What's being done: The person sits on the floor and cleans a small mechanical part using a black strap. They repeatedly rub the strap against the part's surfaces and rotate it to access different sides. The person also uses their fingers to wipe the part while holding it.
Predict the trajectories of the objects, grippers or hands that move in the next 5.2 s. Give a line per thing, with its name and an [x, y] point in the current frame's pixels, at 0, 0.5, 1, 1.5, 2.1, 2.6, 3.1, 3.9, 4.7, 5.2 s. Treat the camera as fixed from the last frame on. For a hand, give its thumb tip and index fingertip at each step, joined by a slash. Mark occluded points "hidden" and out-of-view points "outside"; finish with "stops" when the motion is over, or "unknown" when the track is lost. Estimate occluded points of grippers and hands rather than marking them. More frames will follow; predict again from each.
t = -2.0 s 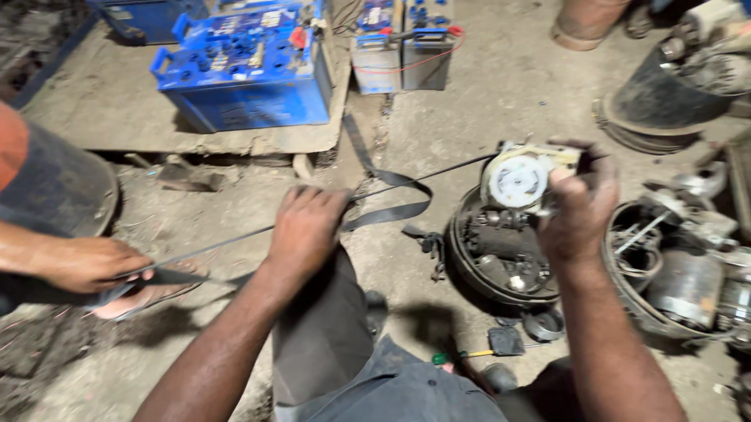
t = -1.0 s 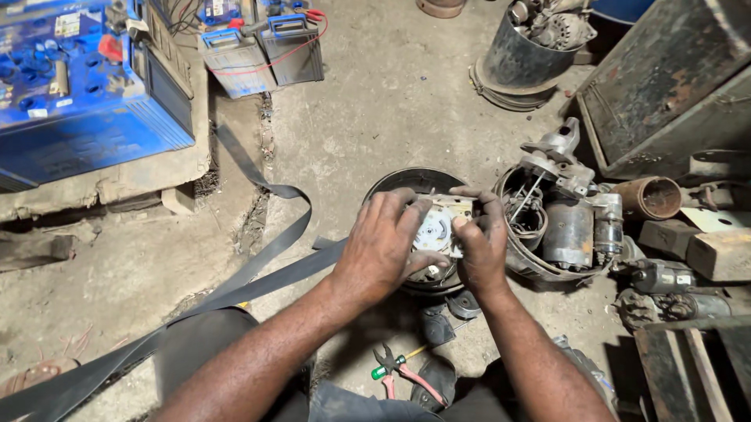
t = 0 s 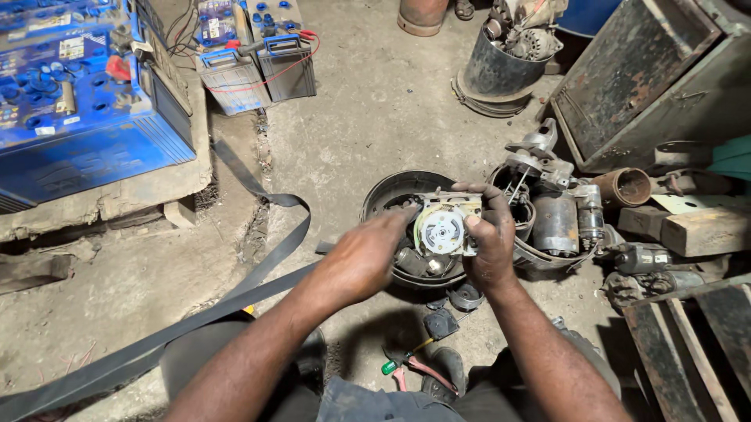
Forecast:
seat belt retractor with white wheel: [446, 226] [439, 225] [427, 227] [432, 227] [426, 226] [413, 224] [408, 224] stops
long black seat belt strap: [249, 298] [242, 278] [243, 265] [254, 273] [243, 266] [228, 264] [215, 270] [205, 280] stops
left hand: [387, 245]/[422, 186] [415, 259]/[405, 209] [423, 270]/[396, 197] [414, 251]/[429, 211] [403, 252]/[416, 208] [405, 254]/[404, 208] [383, 252]/[397, 209] [400, 262]/[383, 210] [370, 266]/[396, 219] [388, 263]/[390, 212]
right hand: [474, 220]/[469, 186] [465, 220]/[462, 190] [451, 222]/[451, 191] [445, 224]/[447, 192] [438, 223]/[437, 194] [423, 222]/[426, 191] [419, 221]/[421, 191] stops

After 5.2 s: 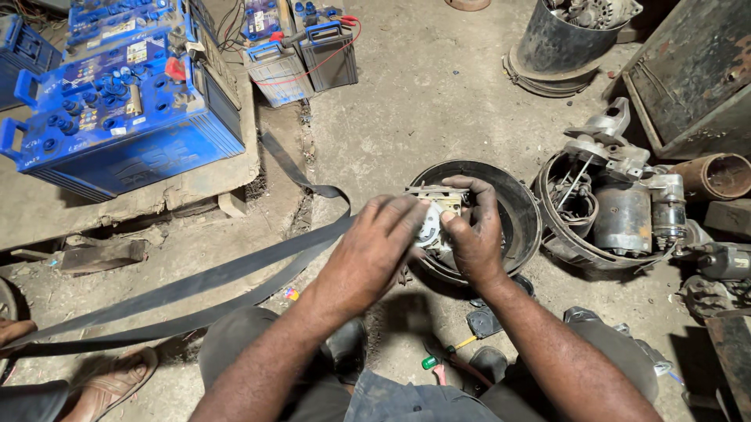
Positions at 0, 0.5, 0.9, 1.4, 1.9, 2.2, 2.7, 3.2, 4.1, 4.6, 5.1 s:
seat belt retractor with white wheel: [437, 218] [432, 220] [435, 219] [438, 214] [437, 216] [435, 217] [435, 217] [430, 219] [457, 212] [488, 214] [486, 208]
long black seat belt strap: [241, 267] [240, 265] [239, 266] [240, 268] [239, 266] [238, 265] [239, 266] [239, 266] [235, 286] [253, 292] [258, 285]
left hand: [419, 256]/[422, 203] [426, 265]/[410, 202] [404, 253]/[425, 209] [401, 254]/[431, 211] [414, 255]/[424, 206] [423, 252]/[416, 204] [426, 250]/[416, 203] [422, 255]/[411, 211] [375, 237]/[413, 195] [424, 272]/[439, 204] [435, 250]/[421, 198]
right hand: [449, 216]/[455, 183] [446, 216]/[453, 184] [446, 216]/[453, 183] [445, 216]/[454, 184] [446, 217]/[457, 182] [445, 217]/[455, 183] [443, 217]/[454, 183] [438, 220]/[449, 185] [480, 208]/[480, 169] [538, 209]/[517, 158] [530, 203]/[515, 155]

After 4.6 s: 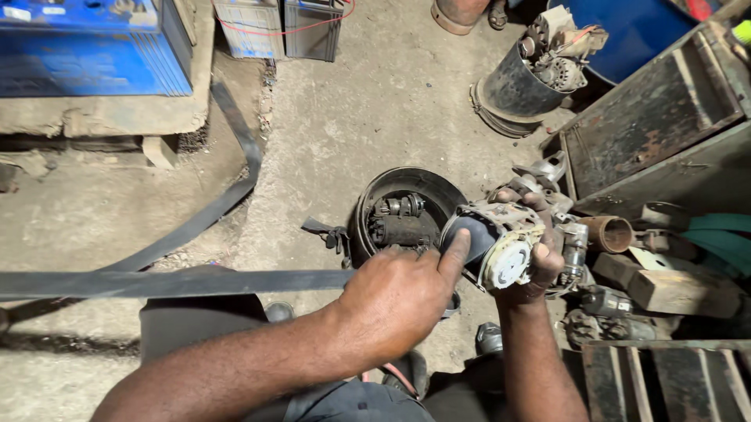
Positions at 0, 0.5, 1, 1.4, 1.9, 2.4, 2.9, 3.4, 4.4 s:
seat belt retractor with white wheel: [498, 244] [497, 238] [501, 231] [486, 234] [479, 232] [472, 235] [464, 232] [456, 232] [446, 253]
long black seat belt strap: [235, 281] [240, 273] [265, 271] [276, 268] [271, 253] [264, 261] [258, 262] [243, 260] [239, 271]
left hand: [429, 289]/[460, 226] [440, 269]/[438, 215] [470, 266]/[481, 226] [476, 274]/[472, 217] [443, 261]/[481, 224] [463, 269]/[460, 211] [430, 263]/[461, 221] [443, 282]/[453, 199] [426, 289]/[449, 217]
right hand: [541, 249]/[525, 196] [537, 242]/[525, 193] [527, 236]/[533, 193] [506, 243]/[523, 204] [494, 238]/[504, 201] [481, 238]/[501, 202] [473, 240]/[492, 204] [476, 231]/[485, 196] [429, 301]/[469, 211]

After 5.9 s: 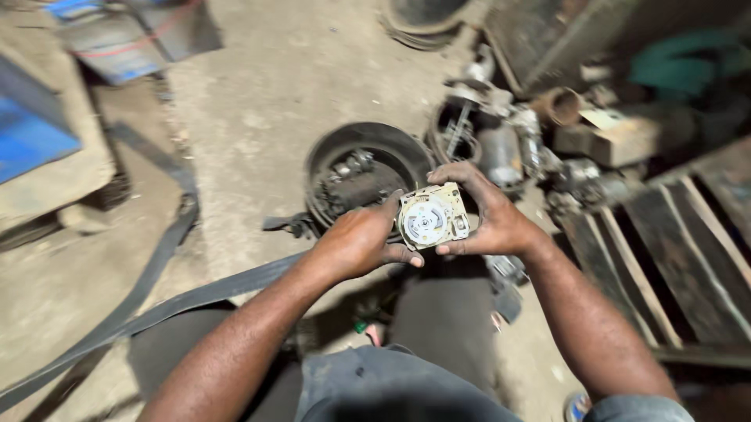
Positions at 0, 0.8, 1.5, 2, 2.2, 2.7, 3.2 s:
seat belt retractor with white wheel: [432, 217] [453, 221] stops
long black seat belt strap: [223, 288] [257, 266] [249, 273] stops
left hand: [416, 268]/[396, 191] [435, 260]/[421, 209] [393, 225]/[403, 217] [397, 223]/[413, 210] [407, 223]/[409, 214] [400, 223]/[411, 212] [395, 222]/[413, 208]
right hand: [440, 252]/[438, 180] [451, 259]/[457, 190] stops

